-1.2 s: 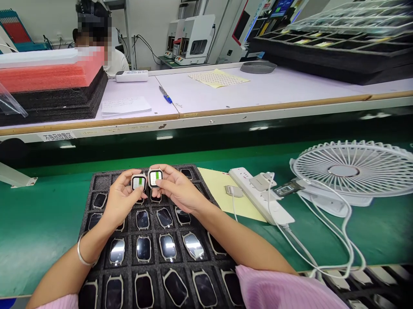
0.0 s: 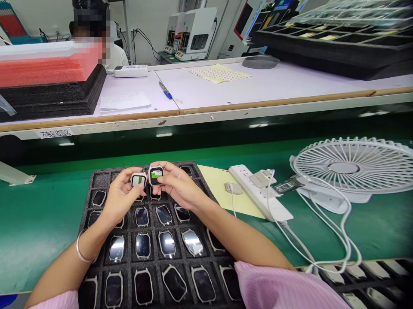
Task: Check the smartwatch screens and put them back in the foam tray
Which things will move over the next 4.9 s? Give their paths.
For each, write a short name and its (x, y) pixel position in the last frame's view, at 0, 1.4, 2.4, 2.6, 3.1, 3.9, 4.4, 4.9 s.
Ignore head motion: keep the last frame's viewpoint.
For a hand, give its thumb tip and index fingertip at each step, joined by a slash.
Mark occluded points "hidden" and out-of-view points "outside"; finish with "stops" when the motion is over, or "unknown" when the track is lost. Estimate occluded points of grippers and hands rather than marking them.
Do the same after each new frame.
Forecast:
left hand: (146, 185)/(142, 171) (144, 180)/(138, 171) (142, 182)/(137, 168) (138, 176)/(136, 172) (141, 179)/(136, 167) (141, 178)/(140, 171) (143, 184)/(139, 165) (143, 179)/(143, 173)

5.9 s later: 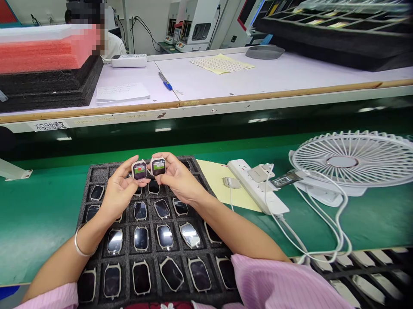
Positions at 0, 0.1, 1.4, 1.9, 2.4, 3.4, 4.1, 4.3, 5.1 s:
white-cased smartwatch: (139, 170) (140, 172) (101, 174) stops
white-cased smartwatch: (159, 167) (159, 168) (113, 173) stops
white-cased smartwatch: hidden hidden hidden hidden (125, 161) (128, 171) stops
white-cased smartwatch: hidden hidden hidden hidden (146, 162) (144, 171) (144, 172) stops
left hand: (143, 180)/(138, 158) (140, 175)/(138, 160) (101, 178)/(100, 163) (139, 172)/(138, 170) (135, 163)/(132, 157) (136, 174)/(133, 163) stops
right hand: (155, 179)/(154, 159) (154, 172)/(154, 160) (111, 180)/(112, 166) (148, 171)/(151, 169) (145, 160)/(141, 156) (149, 174)/(139, 164) (151, 175)/(140, 167) (153, 174)/(140, 165) (155, 176)/(141, 166)

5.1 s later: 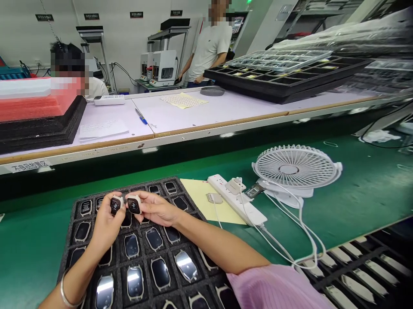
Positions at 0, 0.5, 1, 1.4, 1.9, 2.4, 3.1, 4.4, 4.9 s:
white-cased smartwatch: (116, 204) (116, 204) (116, 205) (116, 200) (124, 199) (125, 203) (124, 203) (127, 205) (127, 206)
white-cased smartwatch: (134, 204) (134, 205) (134, 205) (133, 200) (138, 195) (139, 198) stops
right hand: (141, 208)/(127, 197) (141, 208)/(129, 198) (141, 207)/(128, 198) (138, 199)/(128, 191) (140, 201)/(133, 188) (138, 201)/(134, 191) (137, 204)/(133, 192) (137, 202)/(136, 193) (137, 199)/(135, 193)

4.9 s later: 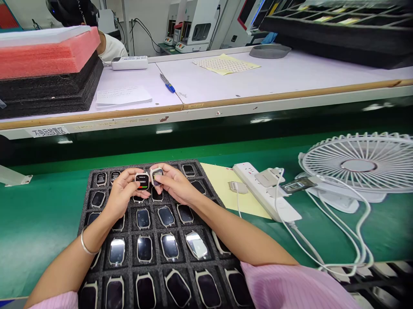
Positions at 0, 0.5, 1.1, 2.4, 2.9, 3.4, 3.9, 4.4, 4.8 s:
white-cased smartwatch: (142, 181) (142, 180) (141, 179) hidden outside (116, 261) (129, 171) (134, 171) (135, 170)
white-cased smartwatch: (157, 176) (157, 176) (157, 176) hidden outside (242, 289) (157, 172) (157, 168) (157, 167)

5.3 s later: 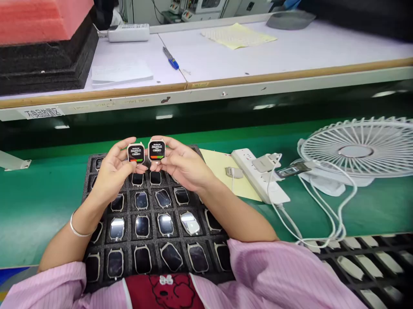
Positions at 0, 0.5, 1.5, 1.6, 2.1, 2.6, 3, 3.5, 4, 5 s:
white-cased smartwatch: (136, 154) (133, 153) (135, 155) (136, 158) (137, 159) (133, 142) (100, 0) hidden hidden (124, 104)
white-cased smartwatch: (157, 150) (154, 149) (155, 151) (157, 153) (157, 153) (156, 137) outside hidden hidden (154, 96)
left hand: (140, 159)/(135, 138) (141, 162)/(133, 141) (139, 160)/(135, 144) (140, 160)/(137, 145) (138, 161)/(137, 146) (131, 147)/(132, 127) (109, 33)/outside unknown
right hand: (161, 160)/(153, 139) (156, 161)/(149, 141) (153, 161)/(148, 142) (152, 159)/(149, 144) (153, 161)/(150, 144) (161, 128)/(147, 125) outside unknown

